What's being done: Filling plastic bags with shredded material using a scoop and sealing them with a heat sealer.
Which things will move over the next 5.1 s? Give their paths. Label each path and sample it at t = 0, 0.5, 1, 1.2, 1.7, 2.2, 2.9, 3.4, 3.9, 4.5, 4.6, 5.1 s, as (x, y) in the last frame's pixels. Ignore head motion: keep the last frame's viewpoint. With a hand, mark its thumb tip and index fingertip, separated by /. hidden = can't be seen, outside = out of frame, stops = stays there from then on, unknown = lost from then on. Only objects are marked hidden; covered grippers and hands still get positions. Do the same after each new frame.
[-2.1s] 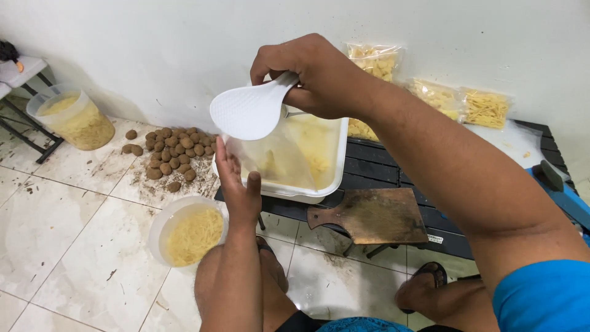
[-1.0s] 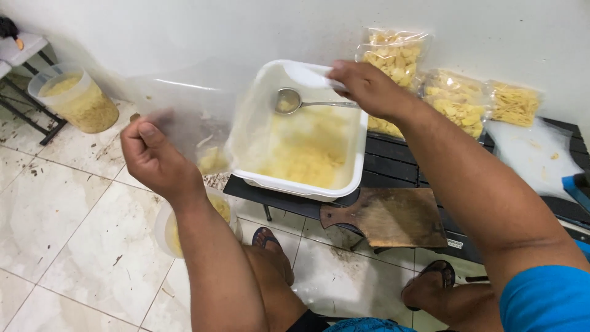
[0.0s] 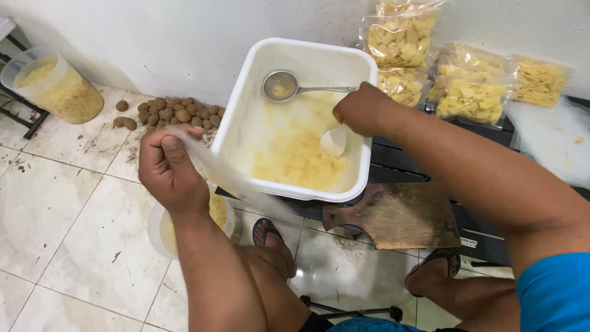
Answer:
white plastic scoop: (336, 138) (290, 164) (267, 163) (271, 167) (280, 165) (284, 164) (312, 151) (343, 92) (318, 36) (287, 82) (266, 91) (272, 78)
clear plastic bag: (230, 180) (227, 163) (192, 167) (196, 168) (260, 97) (218, 122) (244, 127) (256, 128) (251, 128) (267, 127) (269, 135) (274, 134)
left hand: (165, 135)/(185, 140) (156, 131)/(174, 133) (123, 137)/(142, 133) (130, 138)/(150, 139) (151, 46)/(170, 43) (131, 114)/(155, 113) (201, 117)/(178, 87) (216, 117)/(196, 103) (234, 126)/(198, 76) (236, 111)/(230, 90) (228, 104)/(233, 90) (220, 105)/(226, 85)
right hand: (358, 119)/(349, 121) (304, 156)/(301, 160) (284, 158)/(280, 159) (291, 164)/(285, 163) (307, 158)/(297, 159) (308, 157)/(300, 160) (337, 141)/(330, 142) (380, 89)/(368, 90) (376, 27)/(359, 35) (331, 65)/(320, 60) (308, 63)/(298, 64) (316, 46)/(313, 51)

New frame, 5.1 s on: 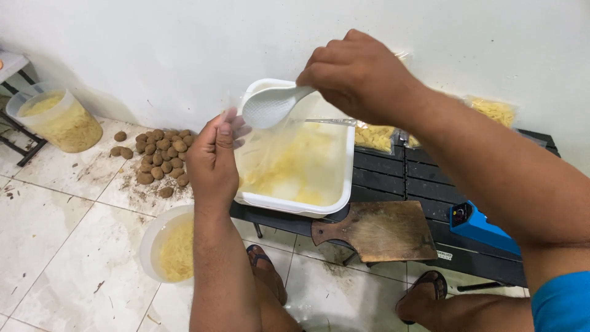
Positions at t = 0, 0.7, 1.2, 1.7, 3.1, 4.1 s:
white plastic scoop: (273, 105) (274, 151) (292, 148) (295, 128) (279, 79) (321, 107)
clear plastic bag: (272, 152) (283, 159) (288, 163) (289, 149) (239, 107) (203, 111)
left hand: (228, 125)/(233, 110) (245, 128)/(254, 113) (260, 131)/(268, 113) (245, 156)/(209, 128) (220, 143)/(225, 127) (175, 150)/(184, 140)
right hand: (309, 82)/(307, 86) (295, 123)/(303, 126) (317, 137)/(321, 119) (317, 98)/(325, 96) (320, 51)/(317, 49) (357, 106)/(346, 101)

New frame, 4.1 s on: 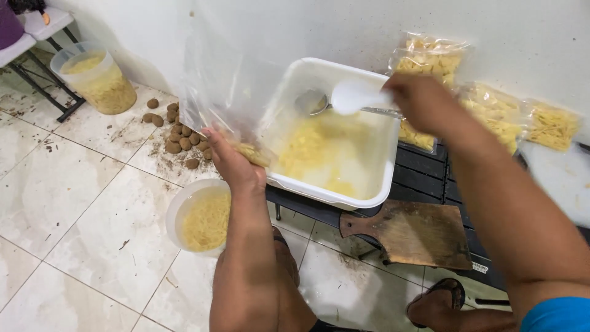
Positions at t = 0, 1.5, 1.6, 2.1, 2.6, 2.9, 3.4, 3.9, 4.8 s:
white plastic scoop: (357, 97) (290, 173) (288, 173) (293, 171) (289, 169) (288, 165) (288, 163) (287, 159) (338, 76)
clear plastic bag: (235, 92) (245, 101) (245, 100) (243, 96) (238, 93) (231, 88) (227, 86) (224, 85) (238, 90)
right hand: (397, 98)/(385, 93) (316, 170)/(310, 173) (313, 170)/(307, 173) (320, 169)/(308, 170) (317, 169)/(305, 170) (317, 164)/(306, 165) (317, 164)/(305, 165) (319, 160)/(307, 161) (388, 86)/(370, 79)

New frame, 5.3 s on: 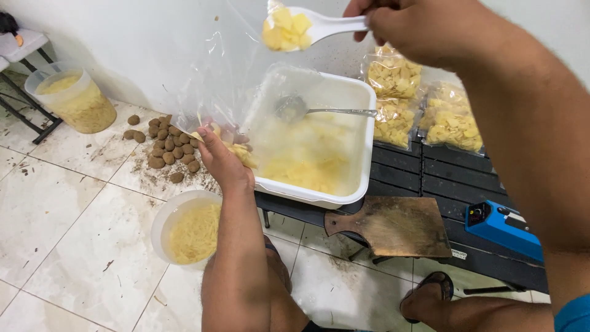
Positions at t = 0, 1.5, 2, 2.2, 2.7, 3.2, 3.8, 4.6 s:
white plastic scoop: (306, 28) (333, 149) (306, 180) (289, 178) (274, 171) (307, 115) (341, 95) (348, 105)
clear plastic bag: (230, 92) (207, 99) (207, 100) (207, 98) (209, 98) (206, 98) (202, 95) (201, 94)
left hand: (197, 133)/(210, 118) (184, 123)/(201, 121) (183, 128)/(197, 121) (184, 127)/(198, 120) (184, 128)/(197, 120) (183, 129)/(197, 123) (182, 137)/(197, 117) (182, 137)/(198, 120)
right hand: (372, 15)/(350, 24) (360, 126)/(350, 131) (333, 175)/(324, 175) (312, 179)/(305, 176) (301, 167)/(295, 171) (345, 112)/(332, 110) (367, 79)/(357, 78) (363, 83)/(356, 78)

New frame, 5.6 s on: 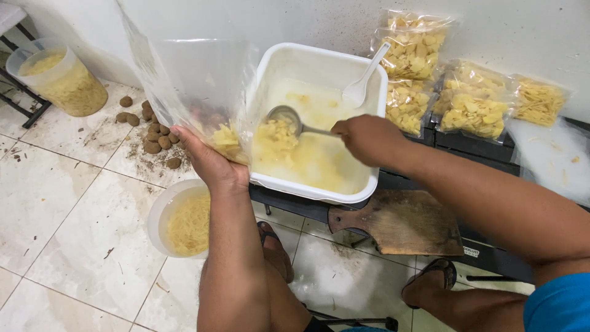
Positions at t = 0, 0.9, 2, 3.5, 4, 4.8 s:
white plastic scoop: (361, 84) (361, 84) (361, 84) (339, 105) (314, 119) (311, 104)
clear plastic bag: (198, 83) (190, 81) (186, 77) (197, 77) (196, 76) (202, 80)
metal strainer ladle: (301, 127) (305, 147) (345, 170) (319, 149) stops
left hand: (168, 118)/(185, 109) (166, 118)/(189, 120) (164, 117)/(190, 116) (171, 131)/(189, 109) (166, 117)/(186, 106) (171, 127)/(189, 109)
right hand: (349, 137)/(337, 136) (373, 154)/(356, 149) (403, 174)/(389, 167) (367, 83)/(371, 85) (343, 99)/(342, 98) (340, 87)/(334, 78)

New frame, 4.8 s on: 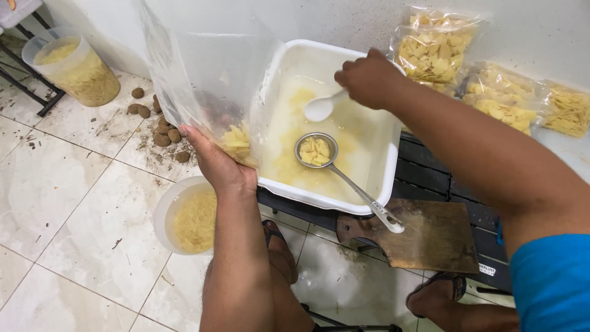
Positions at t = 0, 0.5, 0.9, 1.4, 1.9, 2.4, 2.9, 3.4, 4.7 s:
white plastic scoop: (324, 107) (323, 125) (321, 135) (327, 158) (329, 171) (324, 170) (319, 172) (318, 164) (341, 190)
clear plastic bag: (212, 83) (210, 84) (210, 84) (209, 83) (209, 82) (207, 81) (206, 79) (204, 79) (198, 80)
right hand: (354, 90)/(347, 80) (350, 104)/(342, 101) (339, 107)/(335, 113) (342, 128)/(338, 135) (347, 145)/(342, 152) (342, 144)/(337, 152) (337, 147)/(332, 154) (339, 139)/(334, 147) (372, 171)/(366, 174)

